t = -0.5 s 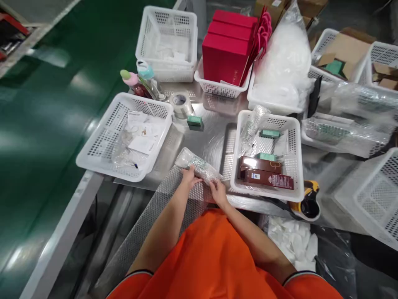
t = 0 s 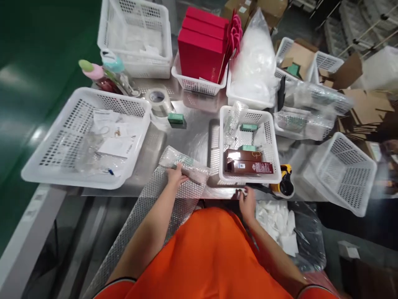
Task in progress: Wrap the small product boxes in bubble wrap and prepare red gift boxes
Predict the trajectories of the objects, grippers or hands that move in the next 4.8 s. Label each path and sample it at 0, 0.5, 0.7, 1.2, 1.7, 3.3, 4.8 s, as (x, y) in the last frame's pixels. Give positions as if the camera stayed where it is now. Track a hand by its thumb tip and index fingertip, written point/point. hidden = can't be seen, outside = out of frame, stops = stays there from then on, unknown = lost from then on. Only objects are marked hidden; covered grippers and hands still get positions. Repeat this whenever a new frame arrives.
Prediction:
bubble-wrapped green box bundle: (187, 163) (187, 163) (187, 163) (187, 163) (187, 163) (187, 163) (181, 169)
long bubble wrap sheet: (138, 225) (135, 227) (134, 228) (126, 236) (117, 246) (134, 223) hidden
black utility knife: (240, 194) (251, 196) (251, 202) (204, 203) (175, 177) (252, 185) hidden
right hand: (242, 191)/(241, 186) (257, 197)/(255, 191) (255, 202)/(250, 196) (203, 213)/(202, 196) (180, 185)/(177, 174) (244, 186)/(247, 180) (181, 175)/(177, 162)

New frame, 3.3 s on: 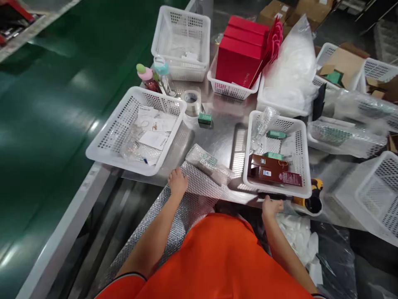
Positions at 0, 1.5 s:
right hand: (266, 196)/(268, 190) (204, 174)/(201, 161)

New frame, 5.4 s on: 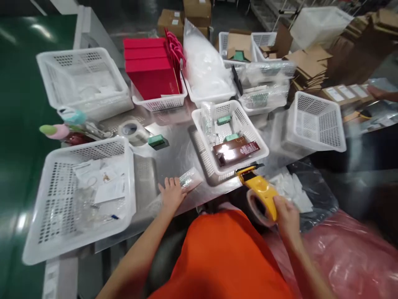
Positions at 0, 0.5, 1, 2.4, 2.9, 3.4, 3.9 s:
bubble-wrapped green box bundle: (184, 182) (206, 163) (232, 140) (226, 121) (233, 119) (270, 110) (259, 119)
yellow tape dispenser: (260, 196) (278, 154) stops
bunch of small green boxes: (232, 138) (232, 138) (232, 138) hidden hidden (234, 139) (226, 124)
right hand: (270, 194)/(267, 201) (275, 156)/(278, 155) (232, 134)/(227, 133) (227, 116)/(227, 118) (237, 116)/(234, 118) (272, 115)/(265, 117) (263, 119)/(258, 122)

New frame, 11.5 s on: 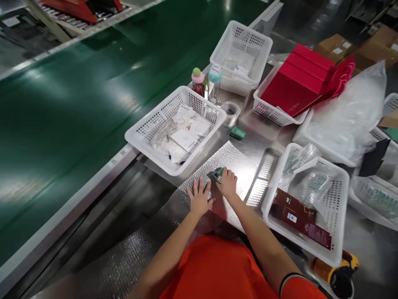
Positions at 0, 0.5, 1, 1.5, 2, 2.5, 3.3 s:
long bubble wrap sheet: (208, 184) (208, 181) (203, 185) (204, 183) (196, 188) (193, 192) (180, 206)
left hand: (211, 198)/(209, 182) (212, 198)/(209, 182) (218, 179)/(215, 180) (220, 179)/(216, 180) unknown
right hand: (218, 181)/(224, 168) (214, 183)/(224, 167) (220, 182)/(222, 172) (245, 162)/(247, 155) (226, 184)/(221, 185) (219, 193)/(214, 187) (221, 183)/(224, 168)

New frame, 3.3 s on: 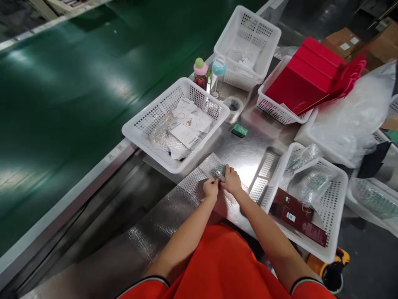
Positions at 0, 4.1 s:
long bubble wrap sheet: (180, 203) (175, 213)

